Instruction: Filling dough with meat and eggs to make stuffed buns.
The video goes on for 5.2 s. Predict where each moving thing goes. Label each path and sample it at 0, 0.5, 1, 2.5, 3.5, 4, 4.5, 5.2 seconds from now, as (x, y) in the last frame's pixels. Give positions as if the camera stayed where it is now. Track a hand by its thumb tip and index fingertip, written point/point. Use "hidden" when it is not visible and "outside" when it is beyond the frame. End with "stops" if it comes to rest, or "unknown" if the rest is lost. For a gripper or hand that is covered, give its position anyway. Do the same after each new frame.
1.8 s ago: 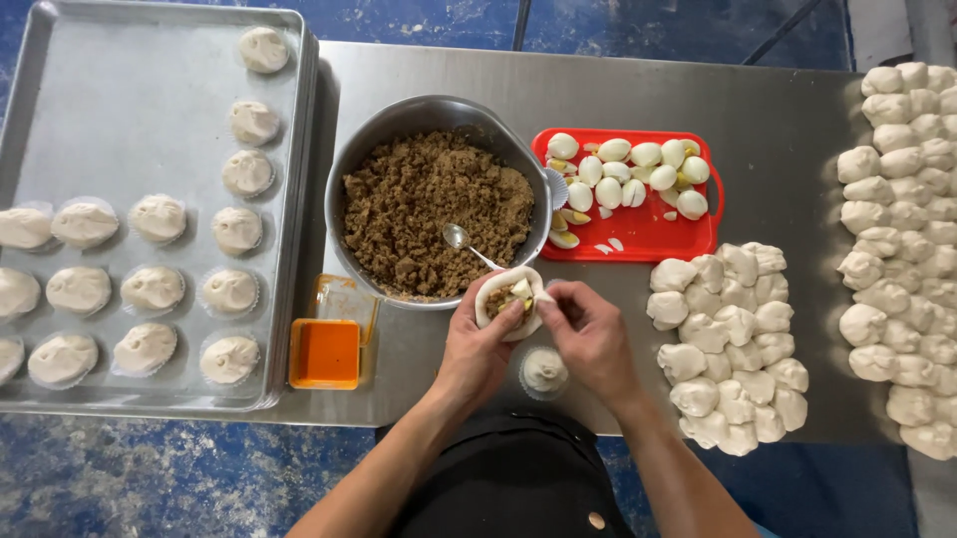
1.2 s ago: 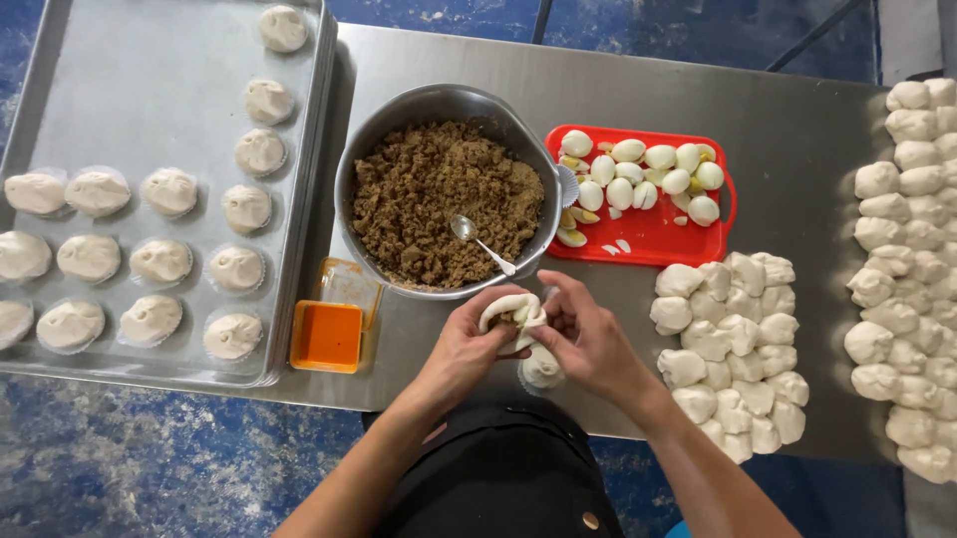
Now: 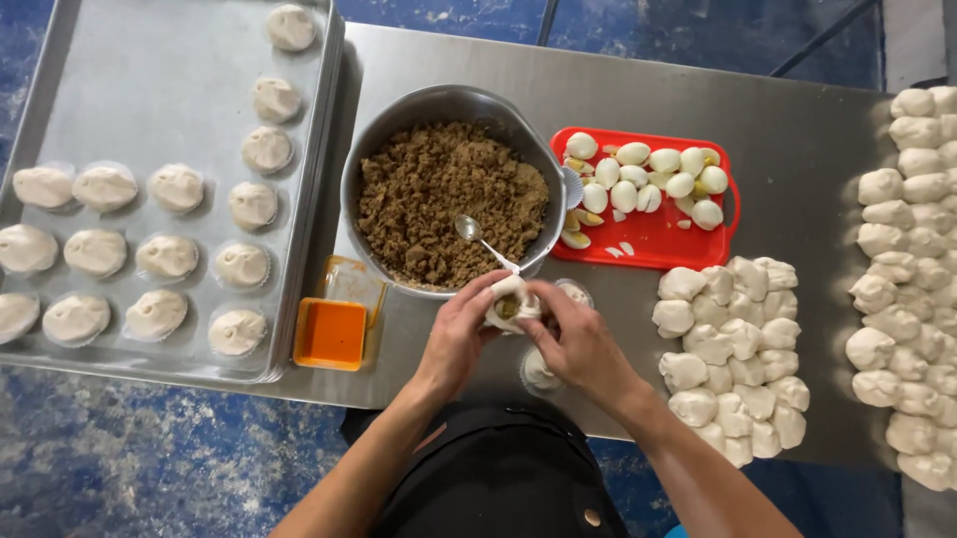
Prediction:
stuffed dough bun: (510, 303) (494, 299) (501, 311) (485, 328) (520, 347) (481, 343) (595, 330) (635, 325)
stuffed bun on paper liner: (540, 369) (540, 369) (540, 369) hidden hidden hidden (550, 359) (490, 378)
stuffed bun on paper liner: (571, 294) (571, 294) (571, 294) (571, 294) (571, 294) (571, 294) (571, 294) (640, 273)
left hand: (484, 290)/(510, 275) (456, 319)/(480, 264) (478, 305)/(509, 288) (468, 284)/(497, 311) (464, 328)/(468, 325) (439, 300)/(473, 289) (534, 372)/(533, 360) (495, 356)/(494, 387)
right hand: (525, 323)/(533, 280) (522, 309)/(510, 298) (518, 326)/(516, 303) (489, 342)/(494, 320) (512, 365)/(517, 328) (487, 347)/(481, 320) (576, 337)/(601, 315) (630, 326)/(641, 322)

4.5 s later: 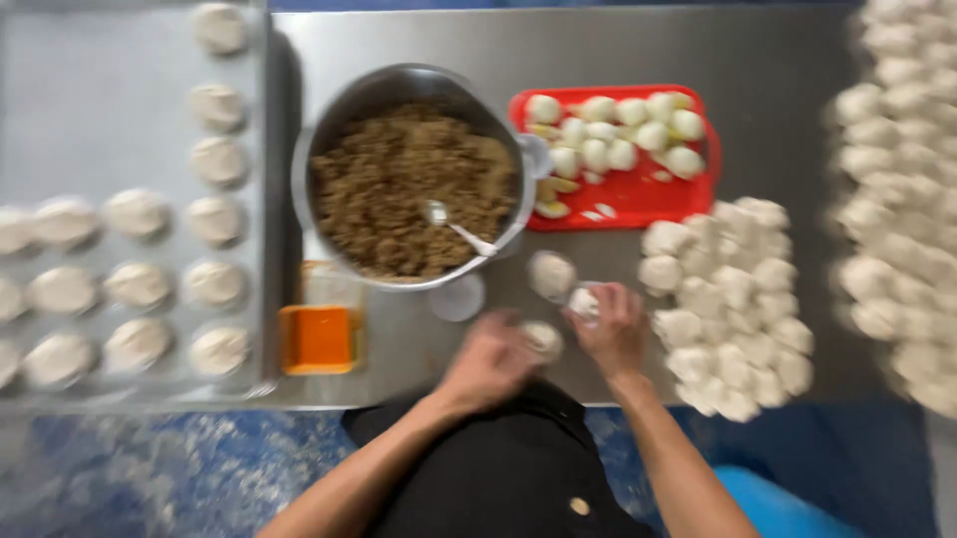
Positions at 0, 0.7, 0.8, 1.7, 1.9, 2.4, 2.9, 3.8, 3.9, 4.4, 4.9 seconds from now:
stuffed dough bun: (585, 303) (626, 290) (577, 281) (46, 178) stops
stuffed bun on paper liner: (540, 342) (480, 373) (381, 357) (11, 166) outside stops
stuffed bun on paper liner: (550, 273) (629, 237) (580, 230) (92, 166) (104, 178) stops
piece of white dough: (677, 326) hidden hidden hidden hidden (697, 337) (642, 305) (439, 346) (459, 335) (410, 360) (354, 360)
metal spoon: (437, 214) (437, 214) (437, 214) (437, 214) (437, 214) (437, 214) (437, 214) (437, 214) (436, 216) (435, 229) (468, 197)
left hand: (524, 359)/(523, 345) (480, 350)/(484, 379) (365, 336)/(385, 364) (44, 157)/(58, 165) (71, 202)/(61, 166) outside (494, 321)/(547, 321) (430, 248)/(486, 206) (416, 230)/(504, 221) (409, 388)/(428, 368) (330, 343)/(354, 339)
right hand: (566, 314)/(590, 287) (623, 291)/(635, 285) unknown

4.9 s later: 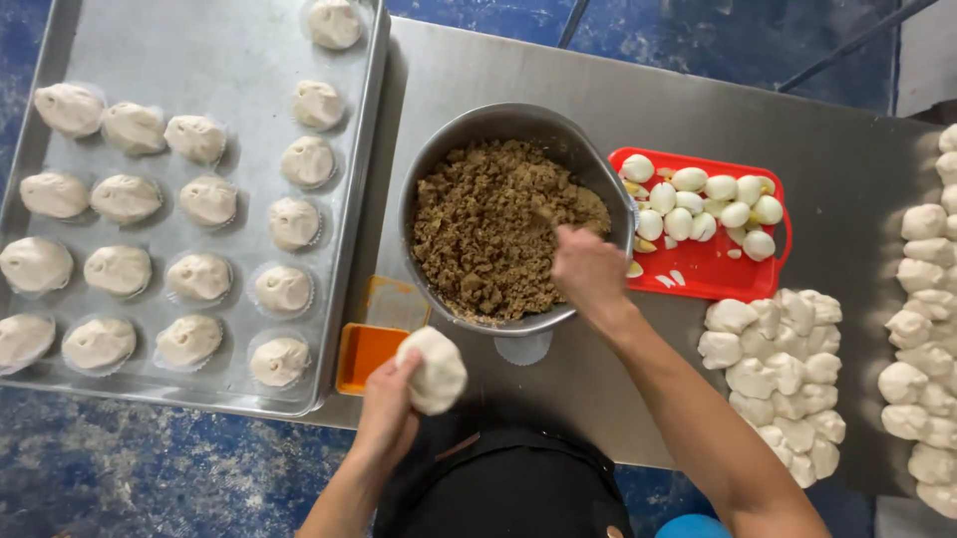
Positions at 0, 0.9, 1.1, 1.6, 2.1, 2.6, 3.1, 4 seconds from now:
piece of white dough: (432, 369) (494, 257) (494, 256) (493, 254) (499, 255) (497, 259) (476, 274) (553, 372)
metal spoon: (541, 223) (506, 250) (518, 238) (524, 246) (532, 246) (532, 254) (515, 240) (515, 240)
sliced boiled egg: (677, 223) (677, 223) (677, 223) (677, 223) (677, 223) (677, 223) (685, 217) (592, 343)
left hand: (417, 352)/(435, 349) (478, 239)/(494, 229) (499, 247)/(496, 226) (503, 254)/(492, 228) (509, 256)/(495, 228) (499, 251)/(493, 232) (469, 258)/(475, 246) (562, 357)/(565, 349)
right hand: (560, 243)/(562, 247) (532, 284)/(526, 262) (549, 281)/(546, 258) (561, 294)/(557, 269) (559, 293)/(557, 270) (562, 300)/(560, 273) (676, 218)/(676, 220) (586, 349)/(597, 331)

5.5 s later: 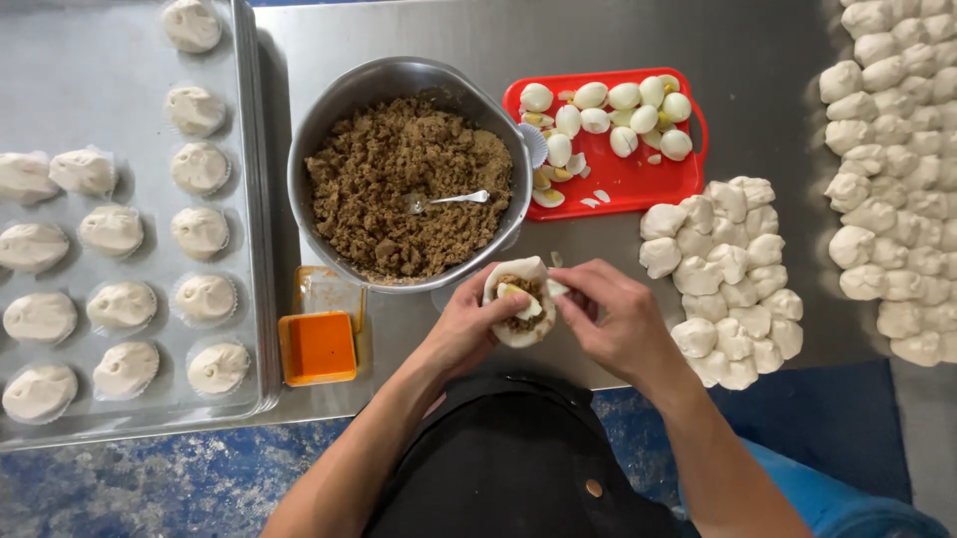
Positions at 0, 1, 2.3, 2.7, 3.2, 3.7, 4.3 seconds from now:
piece of white dough: (519, 300) (457, 273) (470, 252) (484, 261) (491, 277) (501, 287) (506, 299)
sliced boiled egg: (529, 305) (463, 272) (470, 255) (492, 264) hidden hidden hidden
left hand: (522, 297)/(529, 272) (451, 266)/(449, 239) (462, 255)/(457, 222) (484, 268)/(476, 234) (497, 278)/(496, 246) (504, 281)/(511, 258) (502, 308)/(518, 268)
right hand: (560, 301)/(552, 274) (572, 249)/(571, 237) (506, 287)/(513, 263) (520, 274)/(523, 253) (528, 282)/(528, 265) (528, 292)/(535, 275) (514, 311)/(508, 280)

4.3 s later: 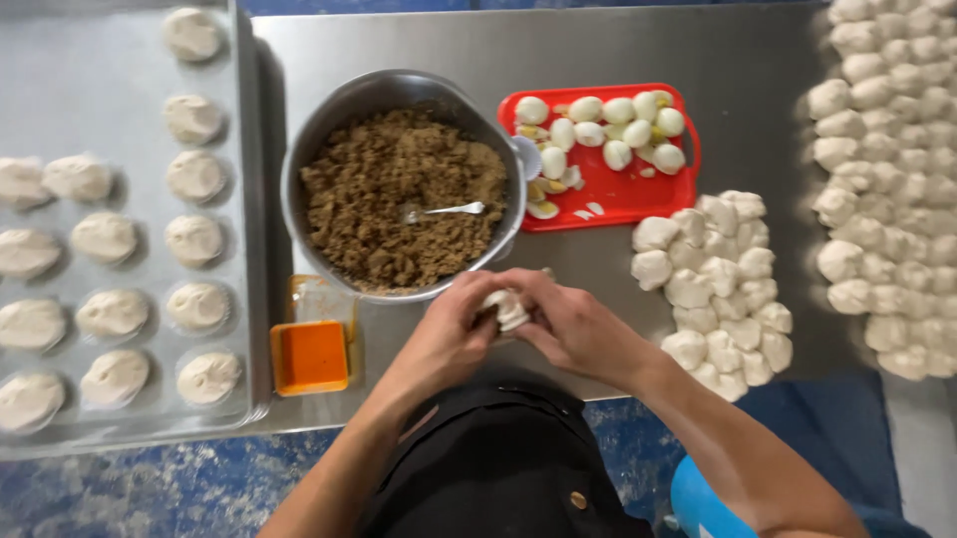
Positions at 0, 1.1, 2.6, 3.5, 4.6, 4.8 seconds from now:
piece of white dough: (505, 309) (483, 294) (478, 311) (430, 312) (552, 326) (601, 322)
left hand: (501, 318)/(517, 278) (465, 319)/(478, 255) (439, 306)/(489, 270) (369, 277)/(439, 296) (392, 317)/(417, 304) (399, 319)/(406, 314)
right hand: (513, 321)/(508, 290) (515, 309)/(510, 282) (499, 321)/(496, 299) (487, 268)/(481, 225) (539, 344)/(558, 306) (613, 332)/(641, 306)

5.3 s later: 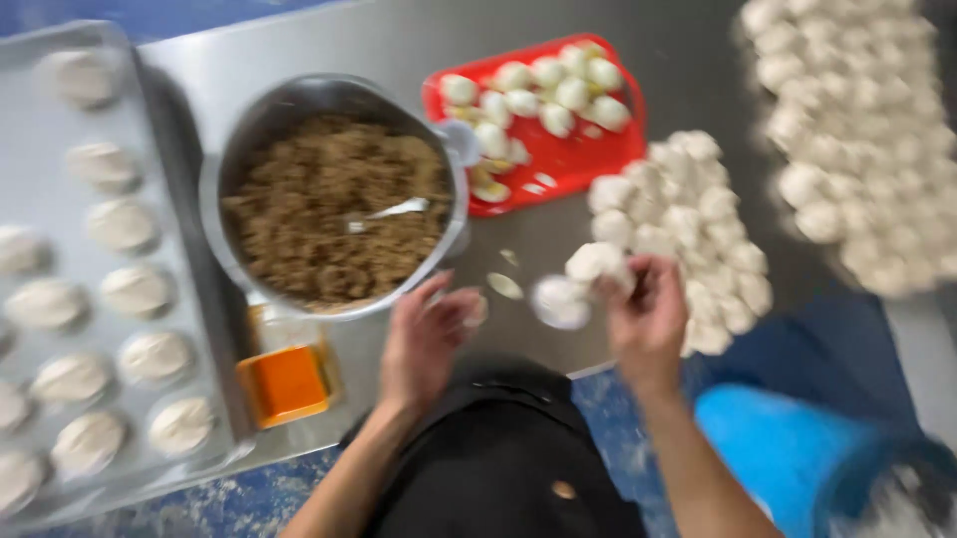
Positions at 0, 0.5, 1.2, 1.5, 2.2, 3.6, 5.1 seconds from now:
piece of white dough: (600, 266) (362, 376) (362, 402) (345, 382) (297, 353) (315, 243) (370, 321)
metal spoon: (356, 224) (356, 224) (356, 224) (364, 235) hidden (331, 214) (348, 203)
left hand: (401, 296)/(449, 279) (307, 267)/(400, 185) (361, 392)/(392, 367) (362, 394)/(370, 387) (283, 350)/(298, 334) (317, 237)/(311, 220) (372, 327)/(373, 294)
right hand: (593, 285)/(613, 269) (329, 303)/(323, 196) (375, 343)/(374, 332) (394, 226)/(396, 222) (377, 234)/(374, 234) (368, 253)/(357, 227) (508, 253)/(508, 243)

